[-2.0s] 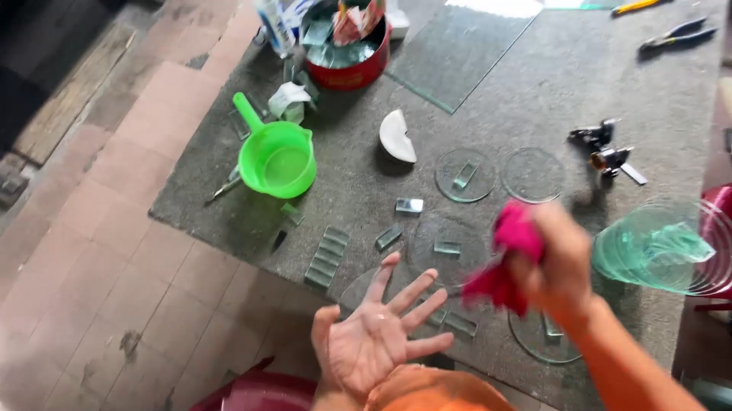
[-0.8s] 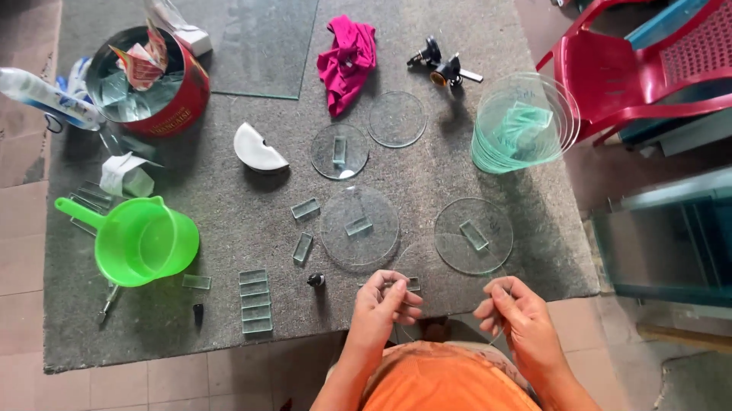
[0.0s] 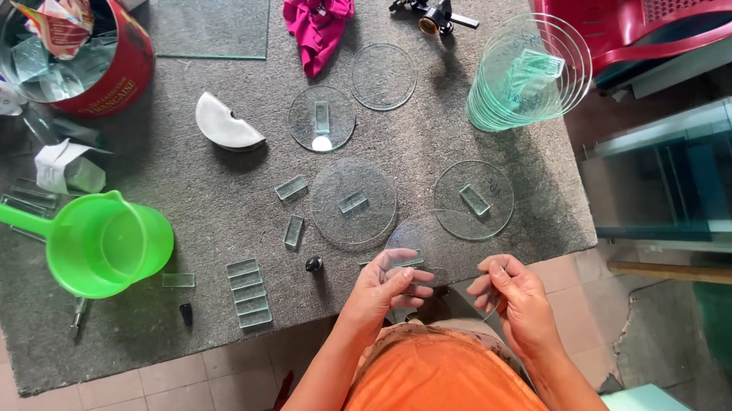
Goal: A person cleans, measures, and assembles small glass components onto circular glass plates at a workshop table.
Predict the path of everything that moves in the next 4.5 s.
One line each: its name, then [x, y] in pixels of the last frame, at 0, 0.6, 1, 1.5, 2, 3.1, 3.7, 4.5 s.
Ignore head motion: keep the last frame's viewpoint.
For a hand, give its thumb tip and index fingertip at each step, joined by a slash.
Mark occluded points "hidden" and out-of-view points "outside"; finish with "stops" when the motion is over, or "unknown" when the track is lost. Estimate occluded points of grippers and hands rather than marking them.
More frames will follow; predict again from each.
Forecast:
plain round glass plate: [441, 268] [419, 276] [436, 296] [457, 225] [451, 190] stops
round glass plate with block and blue writing: [474, 200] [479, 198] [477, 198] [532, 203] [544, 208] [541, 206] [542, 199] [542, 199]
round glass plate with block: [353, 203] [353, 203] [353, 203] [353, 203] [353, 203] [362, 190] [471, 210] [451, 191]
left hand: [412, 270]/[412, 258] [398, 302]/[393, 295] [419, 329]/[414, 321] [433, 240]/[426, 231] [407, 220]/[392, 230] [339, 217]/[334, 220] [469, 238]/[472, 234] [413, 210]/[406, 196]
right hand: [492, 265]/[482, 270] [478, 217]/[495, 193] [471, 206]/[487, 199] [525, 213]/[540, 203] [538, 218]/[554, 210] [538, 217]/[551, 208] [505, 199]/[489, 200] [481, 185]/[487, 169]

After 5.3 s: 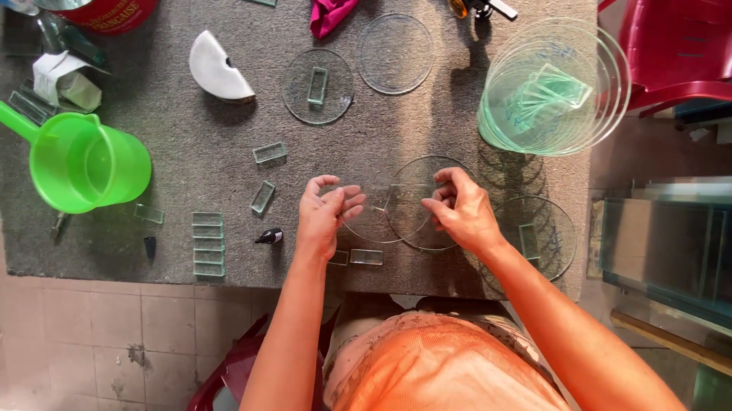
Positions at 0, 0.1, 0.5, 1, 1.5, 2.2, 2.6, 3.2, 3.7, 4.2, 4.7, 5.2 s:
plain round glass plate: [433, 202] [433, 202] [433, 202] [433, 202] [433, 202] [432, 207] [461, 239] [401, 199] [394, 192] stops
round glass plate with block: [388, 194] [378, 191] [359, 178] [328, 193] [346, 170] [340, 165] [352, 177] [392, 192] stops
left hand: [340, 189]/[336, 181] [330, 189]/[326, 180] [293, 167]/[314, 174] [257, 184]/[302, 182] [312, 197]/[313, 193] [306, 195]/[309, 191] [315, 194]/[318, 189] [339, 186]/[342, 181] [351, 194]/[346, 185] [346, 192]/[344, 182] [346, 190]/[343, 180] [340, 193]/[340, 184]
right hand: [426, 202]/[435, 182] [416, 197]/[424, 179] [388, 189]/[388, 189] [366, 204]/[353, 210] [396, 155]/[407, 150] [447, 189]/[473, 181] [503, 215]/[503, 217] [456, 183]/[458, 189] [438, 173]/[436, 180] [435, 173]/[434, 178] [436, 173]/[434, 178] [445, 176]/[442, 179]

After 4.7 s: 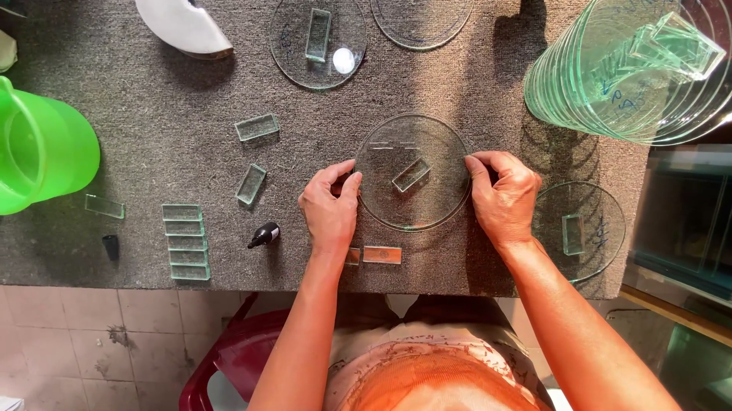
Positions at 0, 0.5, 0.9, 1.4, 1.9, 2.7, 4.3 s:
plain round glass plate: [413, 172] [415, 172] [416, 172] [416, 171] [417, 172] [417, 171] [431, 171]
left hand: [356, 174]/[352, 161] [349, 178]/[349, 166] [354, 180]/[351, 167] [355, 179]/[353, 166] [356, 180]/[353, 167] [356, 178]/[352, 167] [400, 313]/[415, 309]
right hand: [470, 154]/[468, 160] [481, 158]/[477, 160] [480, 176]/[474, 174] [475, 175]/[474, 173] [478, 175]/[476, 172] [476, 174]/[475, 170] [663, 219]/[668, 209]

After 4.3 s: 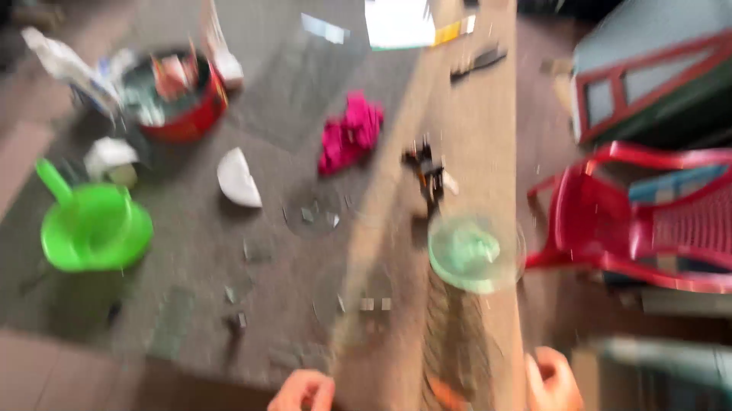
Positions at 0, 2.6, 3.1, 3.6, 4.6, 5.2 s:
plain round glass plate: [353, 299] [353, 299] [353, 299] [353, 299] [344, 277] [361, 305]
orange tape measure: hidden outside [538, 128] [539, 331] [502, 356] [483, 336]
right hand: [526, 359]/[534, 355] outside unknown

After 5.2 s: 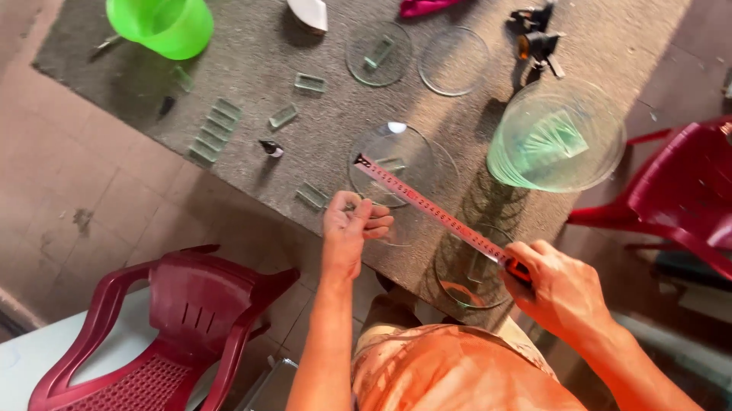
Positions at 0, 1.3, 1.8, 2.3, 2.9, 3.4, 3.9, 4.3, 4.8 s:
plain round glass plate: [405, 192] [384, 283] [374, 131] [385, 72] [381, 62] stops
round glass plate with block: [391, 166] [391, 166] [391, 166] [391, 166] [391, 166] [397, 163] [347, 160] [362, 183] [355, 161]
orange tape measure: [519, 271] [539, 278] [504, 309] [456, 322] [459, 320] [462, 322] [477, 317] [415, 258] [414, 270]
left hand: [370, 202]/[366, 210] [351, 285]/[353, 295] [342, 126]/[345, 131] [360, 79]/[358, 84] [371, 126]/[354, 121] [374, 144]/[369, 132] [397, 133]/[386, 163] [429, 147]/[415, 181] [421, 119]/[408, 153]
right hand: [505, 278]/[511, 265] [522, 279]/[525, 266] [483, 302]/[490, 294] [436, 306]/[445, 306] [437, 312]/[452, 302] [442, 312]/[453, 302] [452, 313]/[464, 295] [390, 250]/[406, 236] [402, 256]/[415, 253]

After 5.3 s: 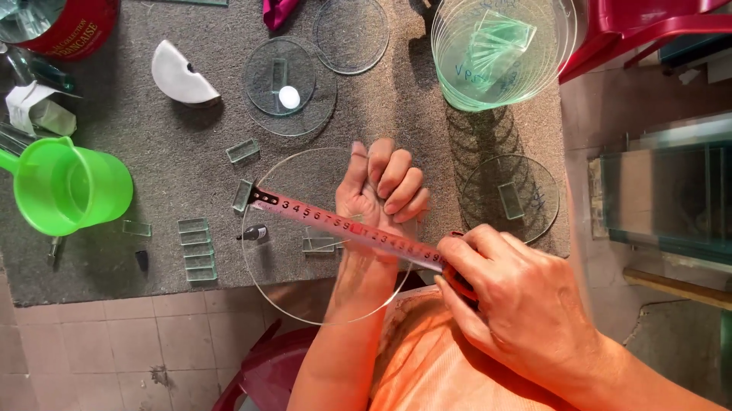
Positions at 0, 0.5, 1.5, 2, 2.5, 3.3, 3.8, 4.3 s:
plain round glass plate: [289, 88] [289, 88] [291, 86] [334, 128] [356, 169] stops
round glass plate with block: [329, 236] [356, 179] [362, 173] stops
orange tape measure: [461, 281] [503, 228] [453, 144] stops
left hand: [358, 144]/[371, 183] [311, 154]/[321, 170] [275, 109]/[266, 116] [290, 146]/[294, 148] [319, 179]/[317, 172] stops
right hand: [438, 279]/[444, 263] [488, 238]/[504, 201] [388, 154]/[385, 131] [388, 114]/[392, 96] [408, 163]/[407, 151] [412, 164]/[411, 152] stops

